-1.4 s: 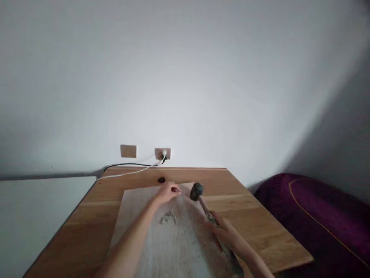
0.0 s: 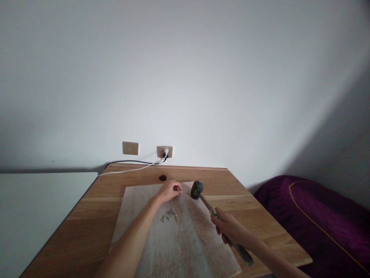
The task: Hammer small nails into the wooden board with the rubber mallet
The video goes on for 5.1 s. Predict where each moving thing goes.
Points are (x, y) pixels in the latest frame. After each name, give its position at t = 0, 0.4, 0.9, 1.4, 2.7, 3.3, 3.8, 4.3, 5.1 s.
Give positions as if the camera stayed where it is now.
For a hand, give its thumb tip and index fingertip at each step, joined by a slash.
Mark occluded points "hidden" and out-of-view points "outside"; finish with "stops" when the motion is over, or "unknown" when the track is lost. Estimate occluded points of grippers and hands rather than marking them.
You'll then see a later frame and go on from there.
rubber mallet with wooden handle: (210, 208) (206, 200) (202, 201) hidden (202, 212) (199, 213) stops
right hand: (210, 218)/(214, 221) (205, 204)/(210, 213) (201, 205)/(205, 214) unknown

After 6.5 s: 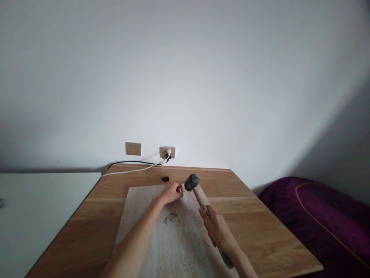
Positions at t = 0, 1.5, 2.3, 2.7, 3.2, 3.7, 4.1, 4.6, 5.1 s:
rubber mallet with wooden handle: (202, 205) (201, 207) (200, 206) (207, 206) (206, 219) stops
left hand: (181, 193)/(183, 193) (181, 195)/(182, 191) (183, 197)/(183, 189) (184, 193)/(184, 192) (183, 191)/(184, 192) (183, 190)/(184, 192) (183, 190)/(184, 192) (180, 205)/(184, 202) (178, 218)/(181, 222)
right hand: (201, 207)/(203, 217) (200, 210)/(200, 217) (199, 208)/(200, 216) (206, 213)/(209, 224) (208, 230)/(206, 235) (208, 231)/(204, 225) stops

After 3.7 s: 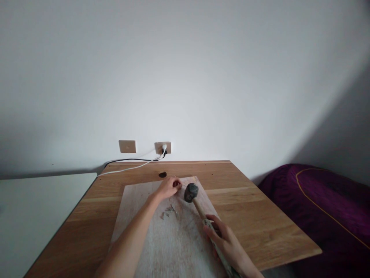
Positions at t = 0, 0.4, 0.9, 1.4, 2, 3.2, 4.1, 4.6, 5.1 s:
small metal nail: hidden hidden hidden (178, 213) (185, 190) (194, 182) stops
left hand: (180, 185)/(182, 187) (180, 185)/(181, 187) (177, 200)/(180, 197) (175, 213)/(178, 216) (184, 193)/(188, 194) (191, 184)/(197, 184) (191, 185)/(194, 182) stops

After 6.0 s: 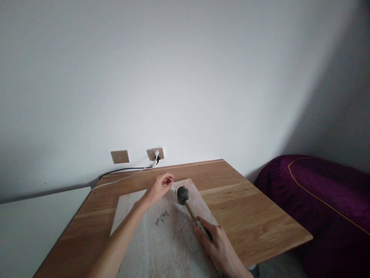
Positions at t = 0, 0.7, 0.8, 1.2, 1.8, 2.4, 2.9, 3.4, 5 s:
small metal nail: (172, 182) (170, 192) stops
left hand: (172, 183)/(174, 181) (166, 195)/(172, 191) (166, 195)/(171, 191) (165, 196)/(171, 191) (167, 195)/(171, 192) (165, 195)/(171, 191) (164, 195)/(168, 194) (167, 195)/(169, 194) (167, 194)/(171, 190)

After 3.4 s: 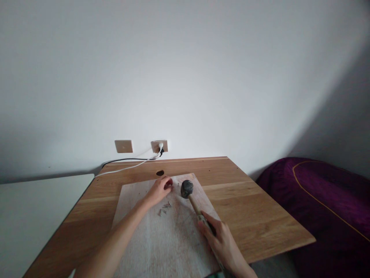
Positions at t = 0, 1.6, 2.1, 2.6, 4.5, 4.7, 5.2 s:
rubber mallet with wooden handle: (197, 211) (202, 208) (197, 199) (188, 198) stops
left hand: (170, 187)/(172, 187) (170, 186)/(174, 183) (170, 189)/(174, 180) (173, 191)/(173, 176) (170, 187)/(174, 180) (170, 187)/(174, 181) (172, 190)/(174, 178)
right hand: (200, 220)/(198, 212) (204, 223)/(202, 216) (200, 212)/(201, 207) (188, 207)/(189, 207) stops

